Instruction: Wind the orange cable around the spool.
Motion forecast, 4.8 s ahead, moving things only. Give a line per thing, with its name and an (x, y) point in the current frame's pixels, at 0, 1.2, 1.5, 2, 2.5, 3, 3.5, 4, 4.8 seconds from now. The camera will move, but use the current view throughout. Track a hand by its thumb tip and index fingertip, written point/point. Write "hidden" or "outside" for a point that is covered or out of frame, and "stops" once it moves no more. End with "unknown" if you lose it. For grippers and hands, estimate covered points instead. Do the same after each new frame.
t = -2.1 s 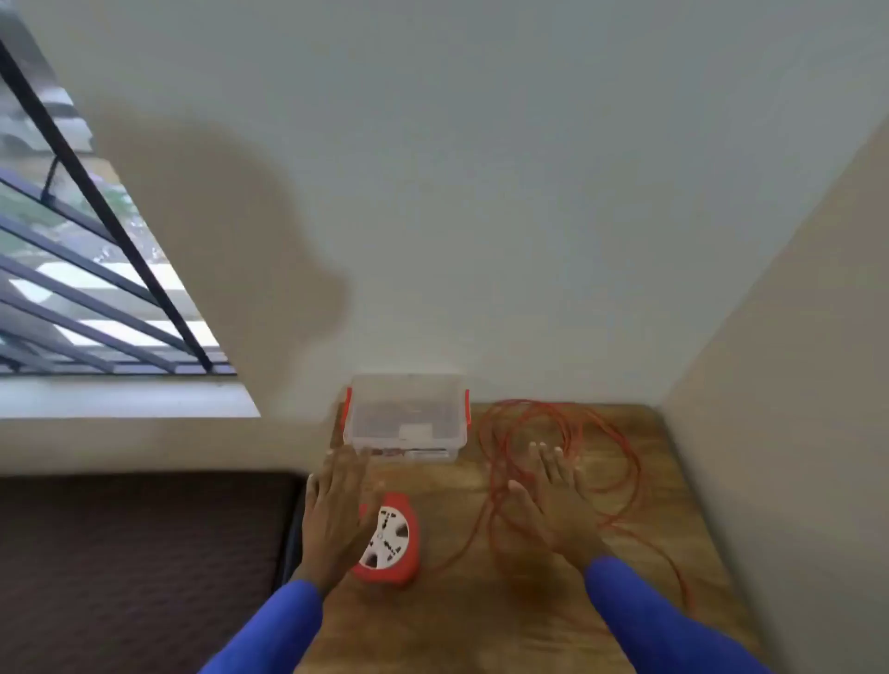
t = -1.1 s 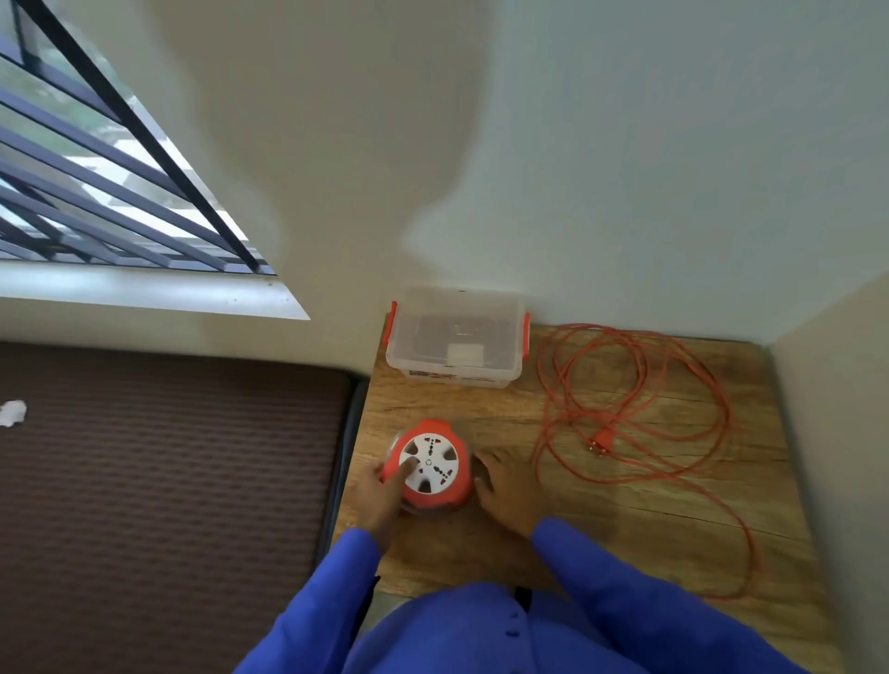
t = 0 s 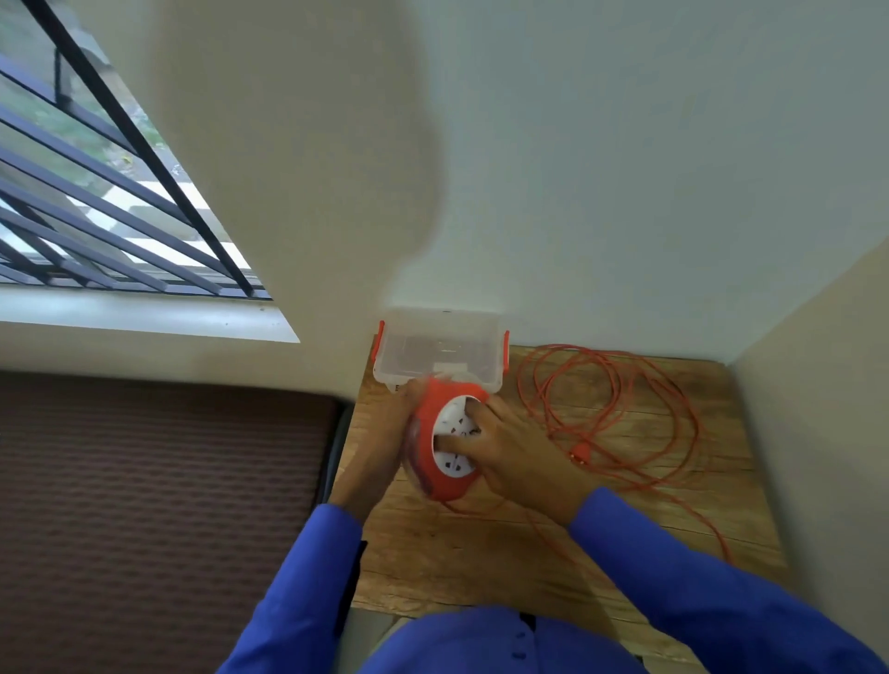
orange and white cable spool: (450, 439) (488, 428) (501, 430) (490, 419) (488, 423) (502, 425) (489, 424) (503, 429) (508, 441)
left hand: (422, 378)/(445, 373) (449, 388)/(494, 385) (466, 388)/(513, 384) (449, 378)/(498, 375) (440, 378)/(504, 382) (472, 385)/(515, 379) (442, 380)/(497, 379) (461, 385)/(509, 380) (463, 389)/(523, 395)
right hand: (480, 479)/(443, 441) (513, 455)/(471, 424) (497, 438)/(491, 393) (516, 439)/(479, 410) (541, 462)/(490, 430) (490, 381)/(539, 418) (523, 450)/(480, 420) (488, 391)/(530, 415) (530, 452)/(487, 424)

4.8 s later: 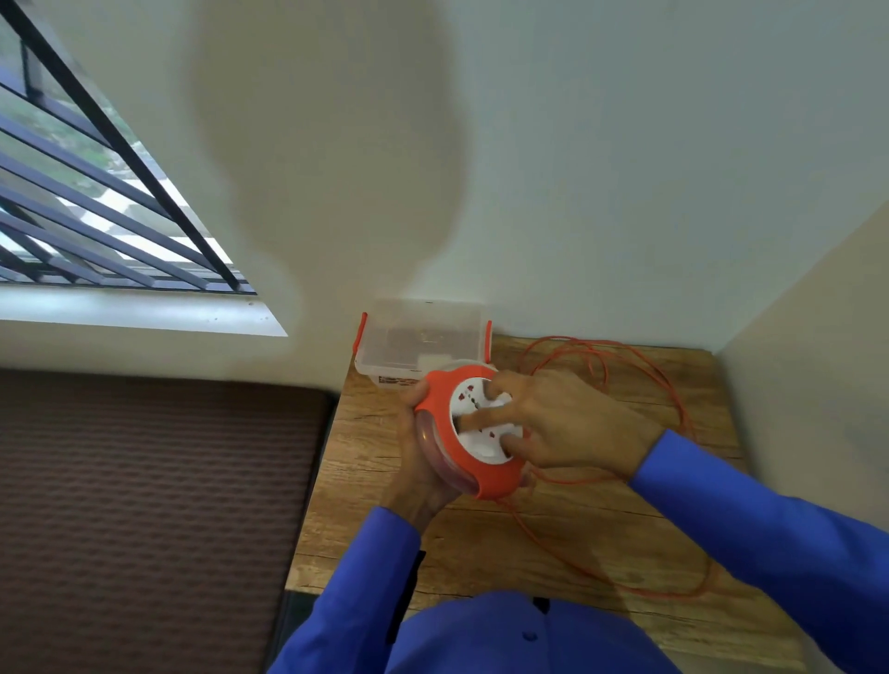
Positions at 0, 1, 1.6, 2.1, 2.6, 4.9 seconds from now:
orange and white cable spool: (472, 429) (456, 420) (443, 407) (458, 399) (444, 400) (459, 379)
orange cable with plug: (608, 417) (594, 479) (589, 478) (583, 477) (590, 475) (617, 404)
left hand: (431, 378)/(494, 383) (421, 374)/(478, 375) (392, 367)/(458, 363) (423, 355)/(475, 347) (406, 354)/(464, 354) (438, 333)/(482, 326)
right hand: (496, 440)/(454, 413) (490, 437)/(443, 416) (476, 419)/(436, 395) (442, 368)/(485, 392) (471, 412)/(432, 392) (452, 381)/(459, 354)

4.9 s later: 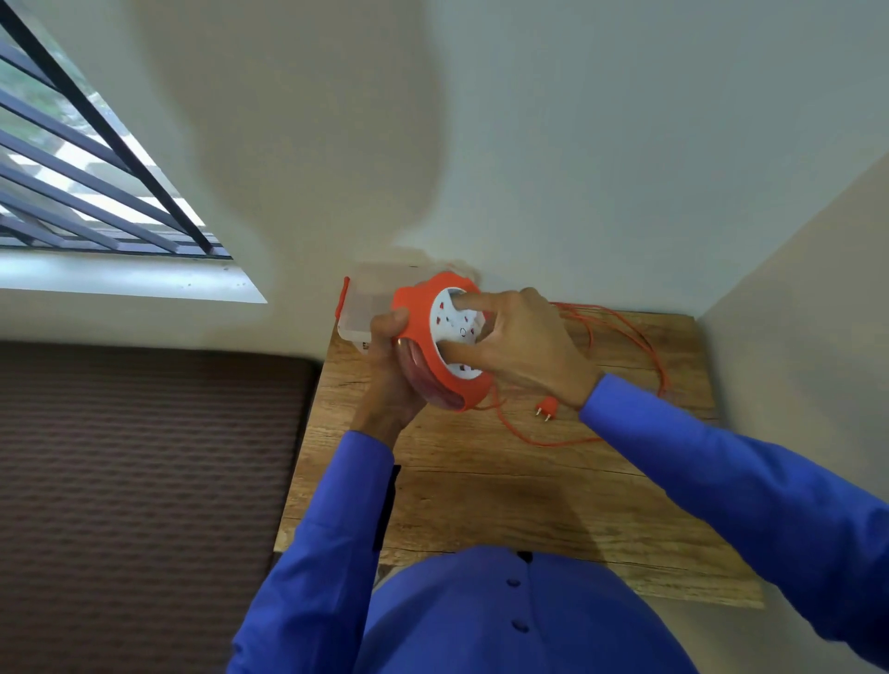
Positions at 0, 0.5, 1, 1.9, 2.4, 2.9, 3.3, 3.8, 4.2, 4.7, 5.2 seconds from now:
orange and white cable spool: (446, 341) (445, 363) (454, 381) (443, 353) (442, 345) (446, 358) (430, 339) (447, 361) (428, 350) (441, 361) (425, 347)
orange cable with plug: (604, 364) (600, 356) (577, 425) (571, 438) (562, 422) (571, 420) (600, 345) (576, 419) (593, 347) (569, 426) (560, 439)
left hand: (423, 292)/(469, 287) (403, 315)/(461, 313) (411, 328)/(482, 340) (405, 300)/(467, 303) (406, 303)/(455, 292) (413, 314)/(477, 312) (398, 300)/(458, 290) (416, 313)/(478, 316) (384, 309)/(448, 305) (408, 311)/(469, 315) (378, 304)/(444, 297)
right hand: (438, 343)/(445, 316) (460, 365)/(447, 351) (493, 381)/(444, 370) (464, 365)/(420, 334) (461, 303)/(473, 318) (461, 369)/(433, 325) (461, 316)/(477, 345) (441, 361)/(443, 318) (452, 330)/(455, 326) (444, 369)/(438, 321) (455, 343)/(425, 320)

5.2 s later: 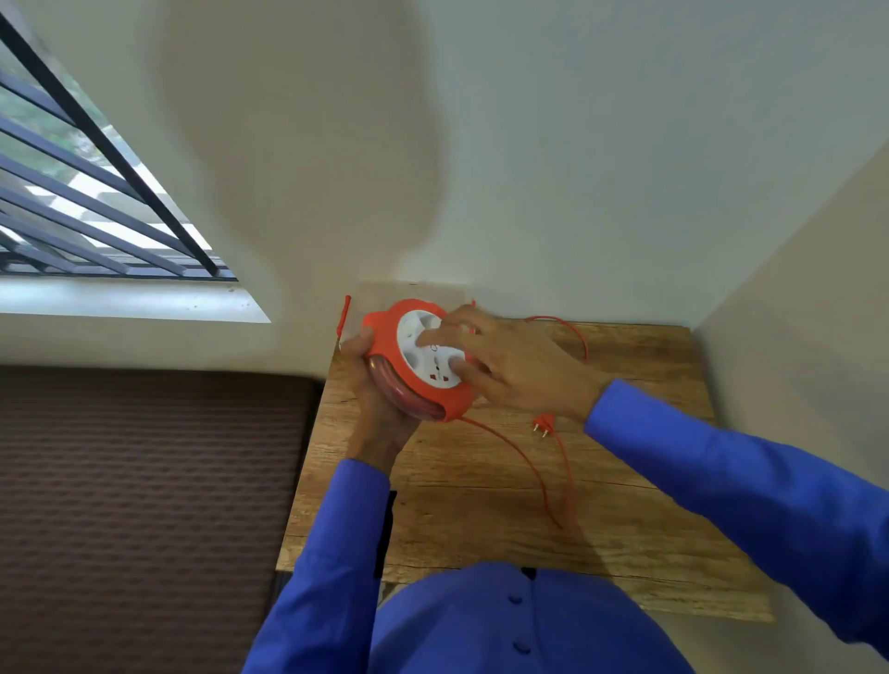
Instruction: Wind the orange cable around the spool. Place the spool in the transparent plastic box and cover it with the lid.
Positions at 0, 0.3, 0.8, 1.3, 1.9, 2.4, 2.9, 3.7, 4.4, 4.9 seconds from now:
orange and white cable spool: (422, 360) (443, 367) (450, 350) (459, 360) (442, 361) (450, 357) (459, 340) (488, 337) (521, 413) (520, 429)
orange cable with plug: (556, 447) (548, 439) (534, 419) (547, 420) (544, 428) (536, 428) hidden hidden (518, 351) hidden
left hand: (377, 319)/(440, 312) (417, 314)/(477, 318) (429, 307)/(467, 297) (440, 308)/(485, 307) (412, 309)/(469, 311) (434, 305)/(480, 304) (461, 320)/(468, 286) (522, 360)/(478, 262) (414, 352)/(424, 362) (354, 321)/(336, 318)
right hand: (451, 355)/(423, 334) (466, 377)/(432, 344) (470, 316)/(481, 327) (467, 365)/(456, 320) (482, 366)/(456, 337) (461, 375)/(445, 321) (481, 304)/(492, 328) (494, 286)/(490, 340) (518, 423)/(516, 389) (468, 312)/(471, 320)

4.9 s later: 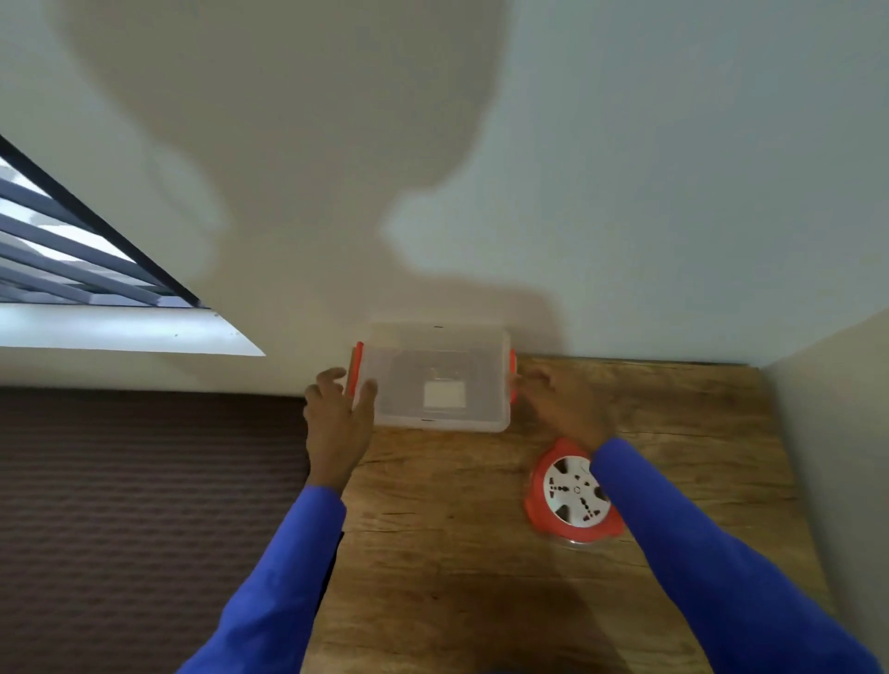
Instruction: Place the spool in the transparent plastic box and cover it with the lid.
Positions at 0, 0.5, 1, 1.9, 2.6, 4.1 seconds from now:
orange and white cable spool: (575, 492) (575, 492) (575, 492) (492, 410) (428, 380) (420, 381)
orange cable with plug: hidden hidden hidden (565, 345) (479, 361) hidden
transparent plastic lid: (435, 377) (425, 365) (387, 404) (321, 388) (356, 373) (426, 367)
left hand: (370, 383)/(347, 375) (346, 358)/(363, 370) (340, 358)/(341, 364) (274, 413)/(314, 409) (305, 397)/(330, 394) (372, 362)/(369, 376)
right hand: (512, 374)/(514, 378) (511, 364)/(498, 370) (504, 358)/(511, 362) (513, 415)/(527, 408) (431, 405)/(442, 395) (507, 385)/(509, 398)

